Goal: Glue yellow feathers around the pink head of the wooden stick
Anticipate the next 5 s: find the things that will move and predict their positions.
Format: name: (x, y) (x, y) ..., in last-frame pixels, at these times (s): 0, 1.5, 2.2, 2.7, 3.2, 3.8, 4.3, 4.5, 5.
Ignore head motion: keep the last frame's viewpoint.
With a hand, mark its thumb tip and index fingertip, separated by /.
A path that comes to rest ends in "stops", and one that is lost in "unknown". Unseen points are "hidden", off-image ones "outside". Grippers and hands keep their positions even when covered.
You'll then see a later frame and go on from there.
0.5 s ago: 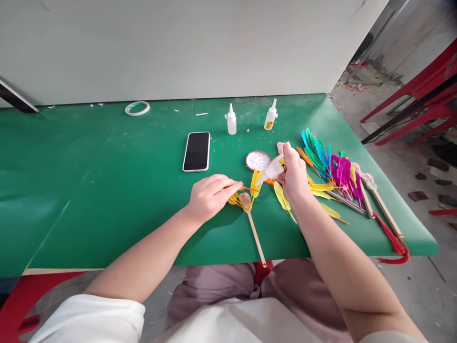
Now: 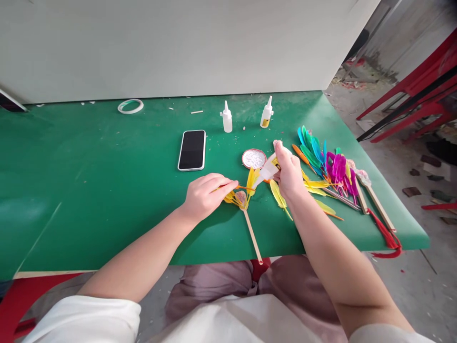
left hand: (230, 187)/(239, 184) (232, 188)/(239, 185) (235, 192)/(242, 190) (236, 193)/(242, 191) (236, 192)/(242, 190) (234, 192)/(241, 190) (233, 194)/(241, 193) (231, 195)/(240, 196) (231, 196)/(239, 198)
right hand: (279, 142)/(277, 162) (268, 155)/(257, 148) (275, 147)/(265, 166) (271, 150)/(267, 167) (272, 149)/(266, 166) (273, 149)/(265, 166) (278, 144)/(266, 158) (275, 146)/(264, 160) (271, 150)/(264, 165)

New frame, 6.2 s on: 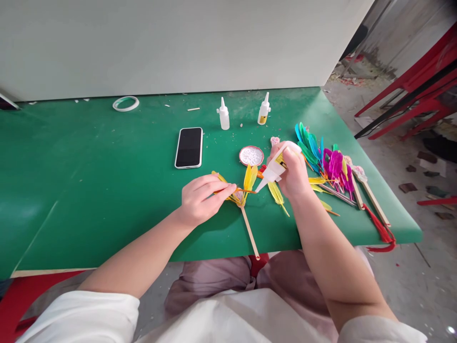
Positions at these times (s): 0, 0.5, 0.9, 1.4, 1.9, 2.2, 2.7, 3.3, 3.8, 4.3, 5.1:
white glue bottle with yellow label: (276, 167) (274, 167) (275, 166) (287, 160) (275, 167) (274, 168) (277, 168) (279, 175) (277, 179) (282, 181) (284, 179)
left hand: (229, 189)/(236, 190) (229, 190)/(237, 189) (228, 190)/(236, 192) (223, 185)/(230, 189) (229, 192)/(233, 195) (231, 192)/(236, 196) (230, 192)/(236, 196) (231, 192)/(235, 195) (228, 191)/(237, 193) (228, 190)/(236, 193) (224, 191)/(230, 197)
right hand: (283, 147)/(274, 158) (276, 156)/(270, 162) (281, 151)/(271, 160) (295, 135)/(285, 150) (271, 152)/(269, 162) (267, 158)/(268, 165) (267, 159)/(271, 164) (261, 175)/(271, 168) (253, 185)/(269, 176) (257, 187)/(270, 178) unknown

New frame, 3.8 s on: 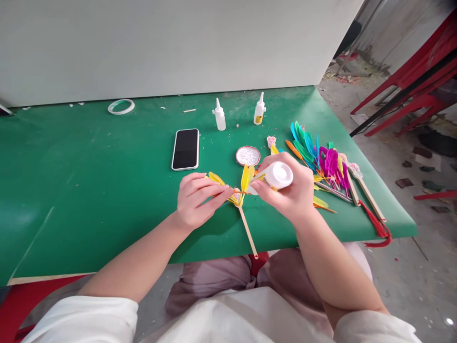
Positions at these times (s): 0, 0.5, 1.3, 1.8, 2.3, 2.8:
white glue bottle with yellow label: (271, 178) (276, 180) (279, 179) (280, 178) (287, 173) (287, 174)
left hand: (225, 191)/(233, 193) (224, 191)/(233, 193) (221, 191)/(226, 198) (221, 191)/(227, 198) (225, 195)/(230, 203) (224, 195)/(228, 203)

